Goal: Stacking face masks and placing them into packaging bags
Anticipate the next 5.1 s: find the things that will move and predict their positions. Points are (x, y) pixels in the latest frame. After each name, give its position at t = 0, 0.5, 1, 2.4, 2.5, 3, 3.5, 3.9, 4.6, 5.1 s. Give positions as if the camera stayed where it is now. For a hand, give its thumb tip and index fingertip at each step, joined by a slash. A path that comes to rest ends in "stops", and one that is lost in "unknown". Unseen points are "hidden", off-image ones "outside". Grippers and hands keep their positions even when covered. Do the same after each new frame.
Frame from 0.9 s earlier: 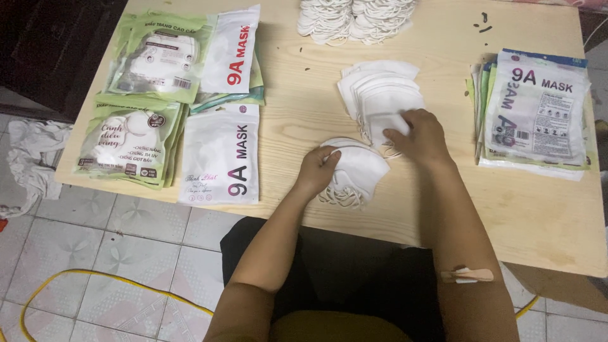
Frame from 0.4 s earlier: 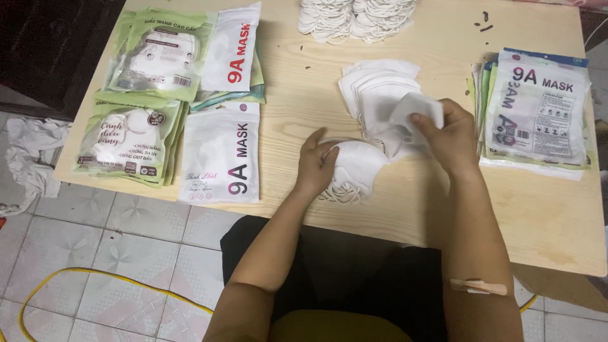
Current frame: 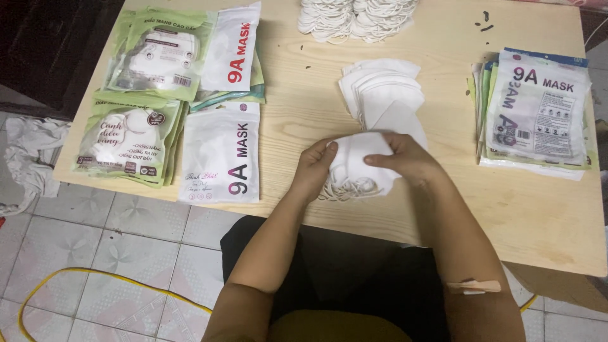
stack of white face masks: (348, 181) (350, 174) (349, 171) (356, 172) (357, 172) (350, 172) (350, 171) (355, 170) (352, 170) (340, 172)
white folded face mask: (363, 160) (354, 166) (352, 167) hidden hidden hidden hidden hidden hidden hidden
white folded face mask: (399, 123) (399, 123) (395, 129) (359, 166) (360, 166) (352, 166) hidden hidden hidden hidden
white folded face mask: (389, 97) (389, 97) (389, 97) (384, 108) (385, 108) (395, 130) (351, 164) (359, 164) (356, 165) hidden
white folded face mask: hidden hidden hidden hidden hidden hidden (387, 106) (387, 106) (391, 115) (381, 155)
right hand: (359, 159)/(361, 145) (339, 166)/(348, 155) (402, 139)/(425, 116) (386, 118)/(401, 86) (388, 120)/(403, 91) (394, 136)/(411, 117) (351, 166)/(360, 152) (387, 110)/(392, 90) (407, 112)/(412, 108) (395, 139)/(398, 122)

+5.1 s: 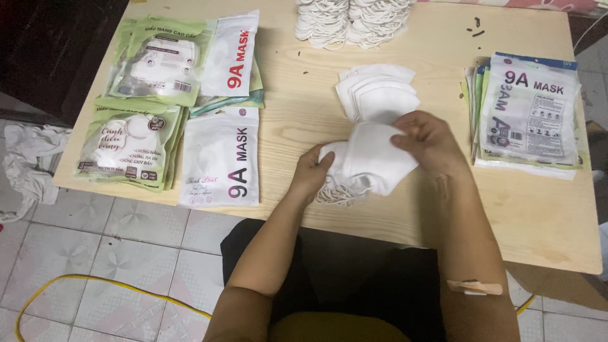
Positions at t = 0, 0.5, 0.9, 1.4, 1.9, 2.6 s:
stack of white face masks: (338, 175) (351, 172) (351, 171) (351, 169) (351, 169) (303, 132)
white folded face mask: (379, 157) (358, 168) hidden hidden hidden hidden
left hand: (332, 152)/(337, 144) (325, 145)/(336, 142) (332, 150)/(338, 148) (328, 146)/(335, 143) (333, 144)/(340, 144) (276, 129)/(280, 125)
right hand: (392, 141)/(395, 124) (366, 155)/(367, 143) (365, 149)/(365, 142) (369, 147)/(371, 139) (366, 149)/(367, 145) (343, 175)/(350, 140)

